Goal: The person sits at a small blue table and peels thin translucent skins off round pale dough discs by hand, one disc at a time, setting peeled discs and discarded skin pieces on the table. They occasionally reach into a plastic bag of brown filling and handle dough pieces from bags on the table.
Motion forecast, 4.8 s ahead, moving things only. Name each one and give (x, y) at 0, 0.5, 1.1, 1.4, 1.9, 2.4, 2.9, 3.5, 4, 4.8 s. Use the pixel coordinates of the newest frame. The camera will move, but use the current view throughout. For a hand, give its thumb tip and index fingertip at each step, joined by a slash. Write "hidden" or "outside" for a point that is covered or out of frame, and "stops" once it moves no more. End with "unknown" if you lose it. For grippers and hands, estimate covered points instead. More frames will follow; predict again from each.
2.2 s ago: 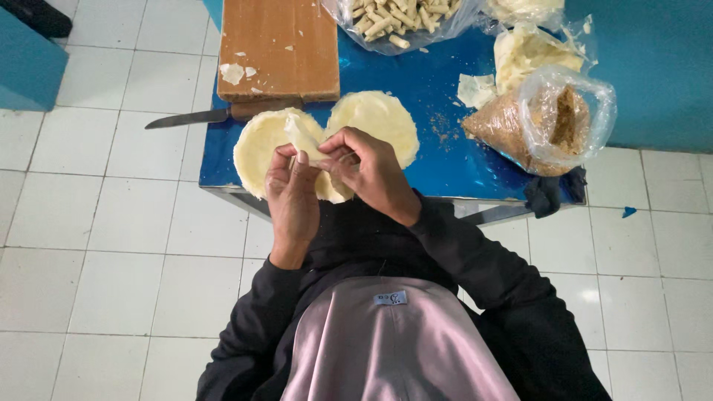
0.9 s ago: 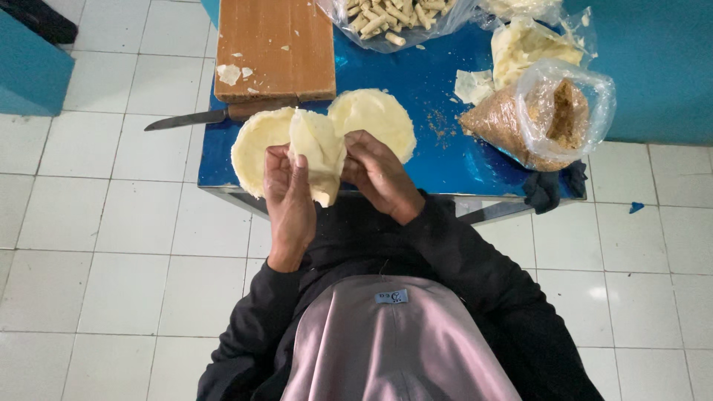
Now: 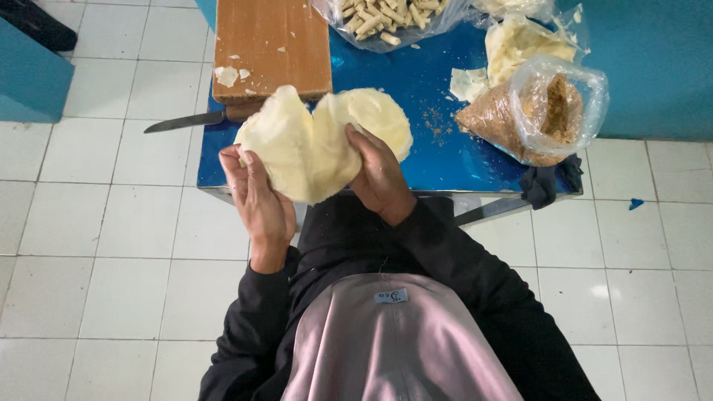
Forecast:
thin pale dough wrapper: (334, 145) (356, 107) (355, 126) (359, 126) (361, 131) (363, 130) (359, 132) (364, 123) (364, 123) hidden
thin speckled dough wrapper: (281, 145) (174, 149) (215, 146) (228, 144) (257, 145) (272, 146) (280, 147) (302, 158) (317, 161) (354, 125)
left hand: (243, 154)/(249, 150) (124, 183)/(133, 144) (165, 173)/(174, 144) (192, 168)/(188, 143) (225, 163)/(219, 141) (241, 163)/(238, 145) (254, 162)/(252, 143) (272, 158)/(276, 151) (305, 150)/(295, 147) (196, 151)/(209, 132)
right hand: (353, 127)/(331, 122) (390, 69)/(372, 66) (375, 91)/(362, 94) (378, 99)/(370, 91) (389, 116)/(379, 75) (391, 104)/(374, 65) (347, 87)/(342, 81) (322, 140)/(303, 132) (328, 139)/(328, 153) (408, 73)/(390, 75)

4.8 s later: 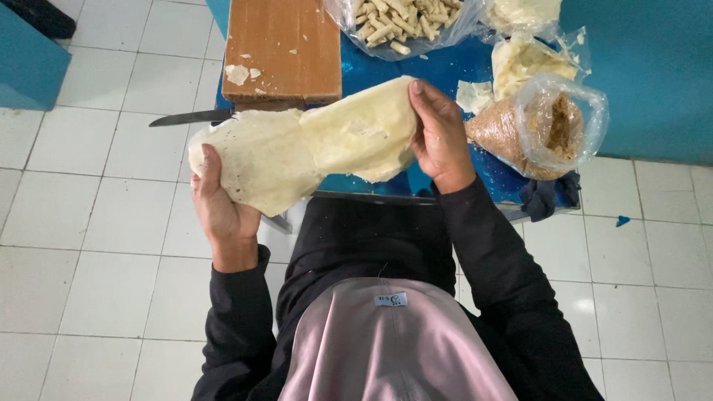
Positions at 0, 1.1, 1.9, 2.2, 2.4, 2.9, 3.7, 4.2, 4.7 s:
thin pale dough wrapper: (254, 159) (388, 124) (384, 128) (375, 123) stops
thin speckled dough wrapper: (362, 131) (489, 134) (475, 140) (481, 140) (463, 141) (415, 150) (411, 134) stops
left hand: (205, 148)/(219, 130) (385, 162)/(395, 145) (355, 171)/(362, 160) (357, 178)/(370, 162) (375, 177)/(374, 142) (367, 141)/(402, 135) (393, 144)/(411, 147) (408, 147)/(422, 136) (410, 154)/(423, 145)
right hand: (419, 83)/(401, 85) (532, 114)/(513, 103) (516, 118)/(497, 110) (517, 121)/(498, 111) (487, 117)/(469, 108) (438, 116)/(438, 103) (413, 148)/(415, 147) (419, 141)/(415, 141) (426, 142)/(419, 149)

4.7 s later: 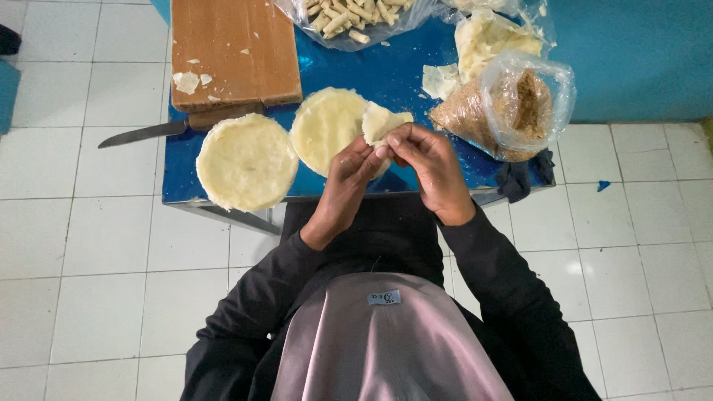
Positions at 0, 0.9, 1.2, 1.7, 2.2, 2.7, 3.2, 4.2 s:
thin speckled dough wrapper: (382, 127) (383, 142) (383, 145) (384, 142) (382, 147) (381, 140) (385, 143) (378, 137)
left hand: (380, 151)/(393, 140) (369, 140)/(383, 123) (372, 137)/(381, 133) (379, 135)/(376, 134) (366, 133)/(370, 133) (377, 125)/(368, 134) (375, 136)/(367, 141) (361, 116)/(357, 124)
right hand: (395, 138)/(389, 145) (400, 131)/(402, 132) (401, 133)/(402, 131) (410, 139)/(403, 130) (404, 129)/(403, 133) (406, 129)/(405, 126) (391, 126)/(393, 120) (417, 126)/(409, 114)

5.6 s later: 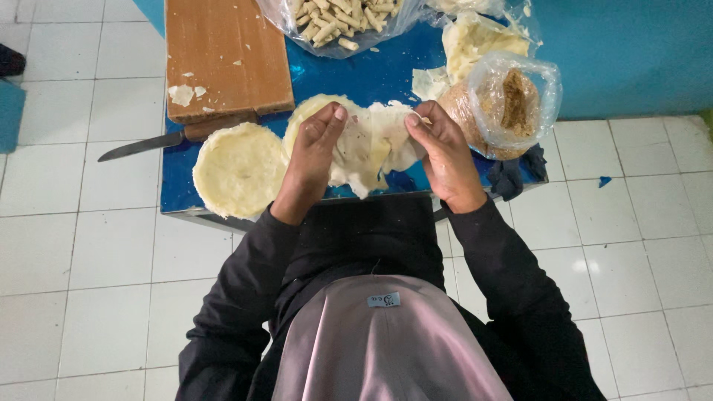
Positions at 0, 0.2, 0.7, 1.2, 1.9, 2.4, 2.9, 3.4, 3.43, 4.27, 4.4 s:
thin speckled dough wrapper: (356, 150) (350, 145) (323, 137) (191, 112) (286, 118) (243, 127) (314, 137) (331, 142) (332, 143) (334, 138) (335, 138)
torn translucent dough wrapper: (399, 134) (409, 129) (416, 139) (452, 114) (417, 104) (339, 131) hidden hidden hidden hidden hidden
left hand: (345, 104)/(357, 123) (331, 98)/(349, 112) (263, 99)/(288, 92) (120, 115)/(151, 81) (262, 109)/(258, 82) (224, 113)/(212, 86) (292, 118)/(293, 94) (297, 127)/(294, 100) (300, 127)/(297, 99) (352, 137)/(344, 91) (363, 144)/(343, 95)
right hand: (412, 119)/(417, 122) (425, 118)/(423, 118) (451, 124)/(437, 111) (488, 98)/(473, 82) (441, 81)/(418, 69) (327, 181)/(311, 148) (327, 133)/(326, 106) (371, 116)/(363, 107) (370, 115)/(363, 107) (364, 113)/(360, 101) (362, 106)/(361, 99)

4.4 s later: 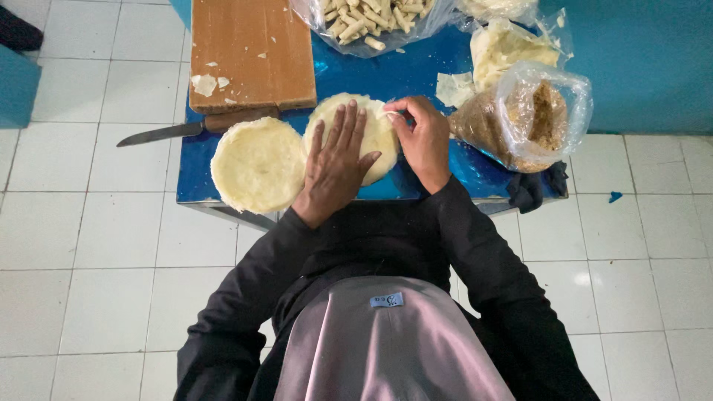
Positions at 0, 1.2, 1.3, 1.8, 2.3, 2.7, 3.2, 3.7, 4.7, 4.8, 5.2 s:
stack of round pale dough wrappers: (260, 165) (260, 165) (260, 165) (260, 165) (260, 165) (277, 176) (296, 188) (283, 163) (353, 150) (352, 146) (351, 137)
torn dough scraps: hidden (375, 131) (377, 127) (434, 123) (437, 104) (439, 112) (513, 119) (607, 127) (483, 167) (491, 168) (494, 175)
left hand: (385, 149)/(369, 98) (387, 150)/(373, 99) (388, 149)/(372, 99) (395, 147)/(378, 100) (345, 132)/(322, 91) (257, 167)/(223, 159) (265, 165)/(242, 155) (246, 159)/(238, 145) (302, 140)/(323, 114) (297, 138)/(327, 113) (312, 137)/(340, 110)
right hand: (386, 110)/(386, 103) (384, 138)/(375, 117) (371, 136)/(373, 115) (434, 117)/(437, 114) (449, 106)/(441, 94) (442, 99)/(427, 93) (440, 91)/(437, 92) (613, 127)/(634, 107) (484, 185)/(490, 163) (480, 186)/(489, 162) (371, 175)/(378, 158)

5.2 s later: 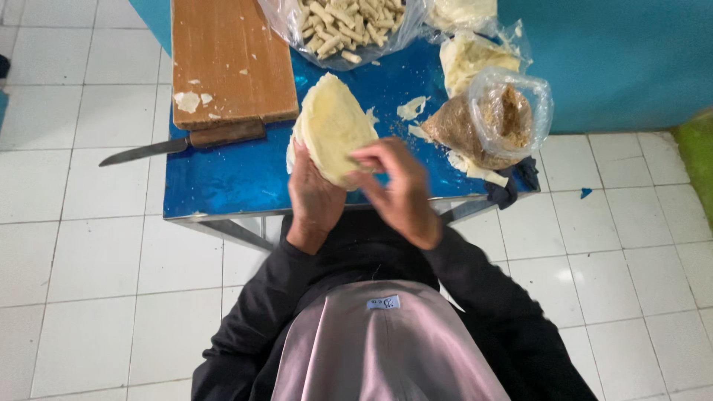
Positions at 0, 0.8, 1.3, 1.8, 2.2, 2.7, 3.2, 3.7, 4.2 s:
stack of round pale dough wrappers: (336, 130) (343, 126) (336, 130) (333, 131) (242, 134) (203, 142) (253, 130) (295, 121) (311, 125)
thin pale dough wrapper: hidden hidden (359, 134) (362, 136) (378, 134) (334, 134) (341, 172) stops
left hand: (297, 138)/(323, 111) (319, 144)/(322, 118) (315, 141)/(317, 115) (300, 138)/(313, 109) (188, 152)/(207, 118) (146, 167)/(166, 128) (216, 151)/(243, 116) (286, 140)/(295, 110) (303, 137)/(311, 115)
right hand: (358, 170)/(364, 154) (340, 150)/(340, 148) (375, 125)/(362, 120) (372, 118)/(358, 106) (407, 100)/(387, 94) (330, 161)/(315, 140) (320, 161)/(310, 128) (311, 135)/(304, 130) (319, 132)/(315, 130)

